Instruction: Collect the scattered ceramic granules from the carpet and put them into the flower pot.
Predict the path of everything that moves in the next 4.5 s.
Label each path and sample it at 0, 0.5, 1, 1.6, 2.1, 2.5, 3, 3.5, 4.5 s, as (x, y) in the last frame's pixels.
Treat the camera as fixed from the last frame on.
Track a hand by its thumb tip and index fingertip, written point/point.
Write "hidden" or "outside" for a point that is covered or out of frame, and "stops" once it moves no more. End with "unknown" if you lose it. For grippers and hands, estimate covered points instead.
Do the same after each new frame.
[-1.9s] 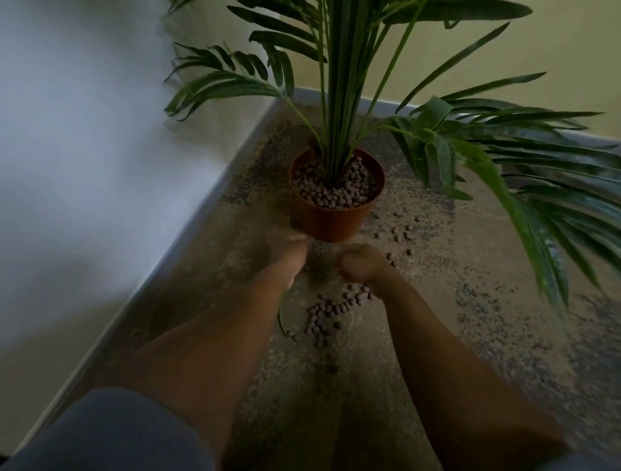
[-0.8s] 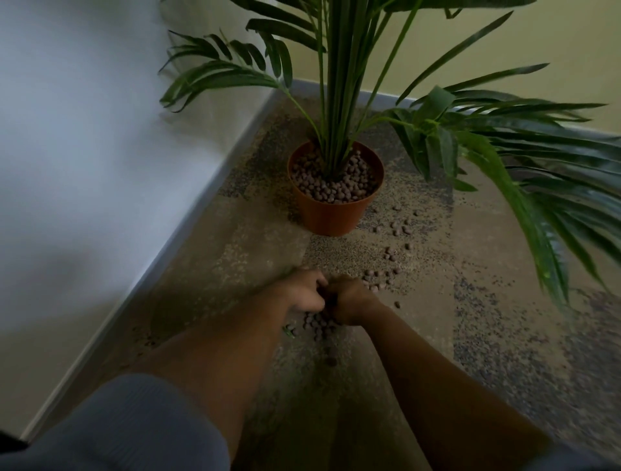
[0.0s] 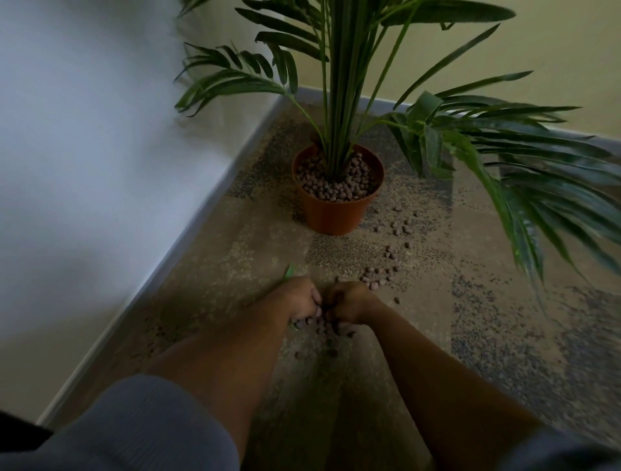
handful of brown ceramic granules: hidden hidden hidden (308, 259) (310, 195) hidden hidden hidden hidden
handful of brown ceramic granules: (330, 309) (333, 303) (348, 306) (345, 259) (351, 195) hidden hidden hidden hidden
left hand: (319, 314)/(320, 305) (311, 304)/(314, 298) (310, 287)/(315, 300) (301, 248)/(313, 246) (296, 182)/(314, 181) (305, 174)/(317, 183) (313, 162)/(331, 169) (294, 177)/(305, 167) (297, 348)/(298, 324)
right hand: (331, 314)/(328, 307) (330, 306)/(325, 301) (341, 295)/(344, 291) (340, 245)/(334, 247) (367, 179)/(344, 175) (380, 177)/(355, 184) (368, 182)/(352, 186) (339, 204)/(329, 198) (307, 332)/(302, 315)

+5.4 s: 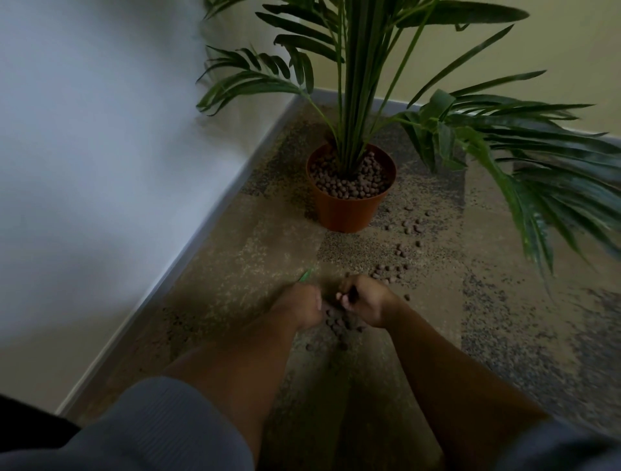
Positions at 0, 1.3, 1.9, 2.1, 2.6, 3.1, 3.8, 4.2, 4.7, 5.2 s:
handful of brown ceramic granules: (349, 294) (353, 227) hidden hidden hidden hidden hidden hidden hidden hidden
handful of brown ceramic granules: hidden (334, 325) (334, 325) (334, 325) (334, 325) (331, 321) (328, 315) (329, 320) (321, 310) (314, 300)
handful of brown ceramic granules: hidden (347, 323) (347, 323) (347, 323) (347, 323) (344, 322) (341, 320) (343, 319) (340, 314) (360, 300)
left hand: (317, 311)/(320, 310) (311, 214)/(318, 211) (328, 156)/(341, 169) (323, 169)/(333, 171) (332, 269)/(336, 270) (317, 362)/(329, 308) (324, 355)/(331, 302) (330, 328)/(331, 320) (327, 310)/(330, 316) (315, 289)/(326, 285)
right hand: (346, 295)/(345, 288) (362, 217)/(345, 213) (387, 174)/(360, 168) (368, 188)/(359, 183) (332, 273)/(334, 278) (349, 353)/(335, 293) (338, 340)/(330, 300) (336, 330)/(333, 313) (328, 322)/(328, 307) (350, 294)/(347, 290)

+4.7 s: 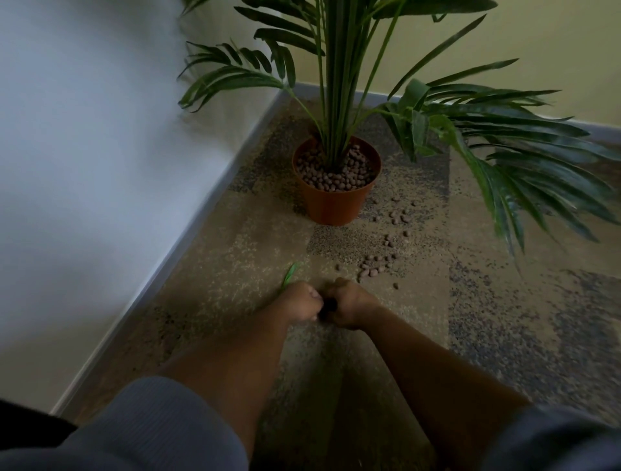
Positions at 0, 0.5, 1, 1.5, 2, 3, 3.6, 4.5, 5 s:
handful of brown ceramic granules: (312, 301) (304, 292) (303, 227) hidden hidden hidden hidden hidden hidden
handful of brown ceramic granules: (330, 304) (348, 289) (345, 228) hidden hidden hidden hidden hidden hidden
left hand: (318, 301)/(321, 307) (306, 281)/(316, 277) (299, 215)/(311, 209) (306, 156)/(319, 161) (302, 178)/(314, 170) (302, 321)/(314, 306) (328, 315)/(331, 310) (346, 256)/(340, 257) (343, 265)/(340, 262)
right hand: (320, 313)/(318, 298) (340, 284)/(336, 281) (346, 214)/(335, 213) (377, 151)/(345, 149) (364, 167)/(345, 173) (362, 301)/(361, 296) (354, 309)/(349, 305) (396, 269)/(400, 269) (399, 277)/(398, 279)

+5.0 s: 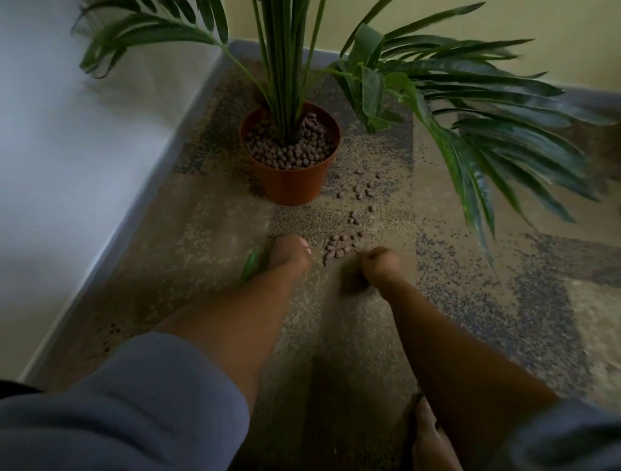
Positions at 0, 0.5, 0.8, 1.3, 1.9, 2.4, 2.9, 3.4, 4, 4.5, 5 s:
few brown ceramic granules: hidden (352, 215) (327, 164) hidden hidden hidden hidden hidden hidden hidden hidden
handful of brown ceramic granules: (341, 246) (341, 246) (341, 246) (341, 246) (341, 246) (330, 246) (329, 254) (322, 250) (315, 251) (318, 180) hidden
left hand: (307, 249)/(304, 245) (271, 202)/(287, 195) (246, 159)/(256, 142) (252, 128)/(272, 134) (325, 189)/(337, 182) (331, 275)/(329, 239) (322, 263)/(326, 250) (319, 257)/(326, 248) (304, 234)/(310, 241) (241, 184)/(257, 171) (263, 135)/(282, 140)
right hand: (366, 256)/(365, 258) (352, 206)/(345, 198) (336, 146)/(317, 143) (332, 122)/(314, 131) (347, 198)/(341, 194) (331, 250)/(332, 236) (333, 255)/(330, 252) (328, 250)/(325, 249) (330, 238)/(322, 238) (331, 172)/(310, 168) (334, 124)/(319, 140)

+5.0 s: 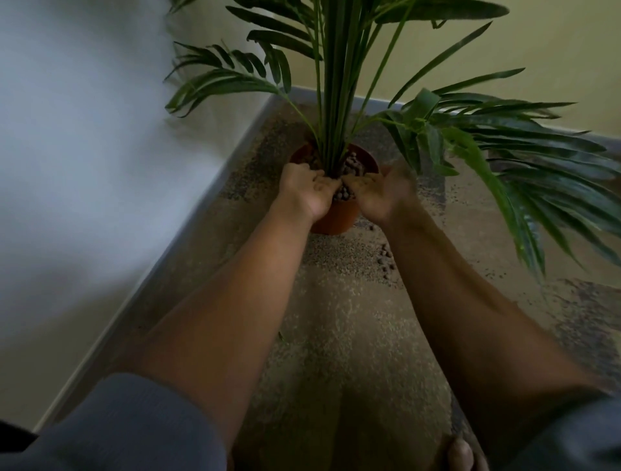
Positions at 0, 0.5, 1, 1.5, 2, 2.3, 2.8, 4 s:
few brown ceramic granules: (385, 253) (385, 253) (385, 253) (393, 263) (385, 261) (382, 262) (372, 258) hidden
left hand: (312, 170)/(327, 175) (357, 203)/(368, 199) (362, 266)/(365, 244) (386, 257)/(402, 245) (380, 262)/(381, 251) (377, 263)/(380, 259) (373, 255)/(383, 254) (302, 161)/(315, 165)
right hand: (377, 164)/(360, 176) (389, 225)/(381, 221) (385, 273)/(396, 270) (385, 268)/(387, 263) (387, 270)/(384, 267) (388, 269)/(384, 265) (379, 254)/(373, 248) (376, 161)/(356, 171)

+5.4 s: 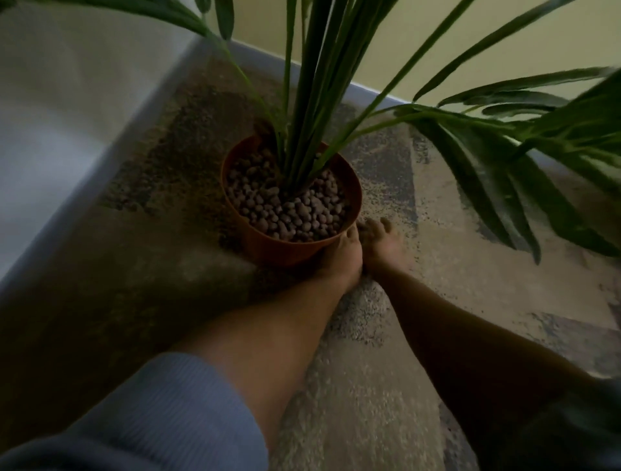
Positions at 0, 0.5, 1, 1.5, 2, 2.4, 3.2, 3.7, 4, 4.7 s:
brown ceramic granule: hidden hidden hidden hidden hidden (321, 357) (321, 357) (321, 357) (314, 345) (307, 331)
left hand: (351, 245)/(345, 214) (358, 247)/(358, 241) (353, 286)/(354, 281) (329, 312)/(334, 308) (309, 326)/(316, 314) (246, 293)/(262, 287) (248, 183)/(277, 166) (306, 319)/(310, 310) (318, 339)/(311, 323) (313, 319)/(311, 309)
right hand: (362, 231)/(368, 218) (364, 248)/(370, 244) (358, 287)/(362, 291) (352, 321)/(349, 308) (345, 332)/(344, 328) (358, 288)/(348, 284) (390, 209)/(365, 201) (367, 306)/(374, 304) (361, 308)/(357, 309) (348, 297)/(345, 305)

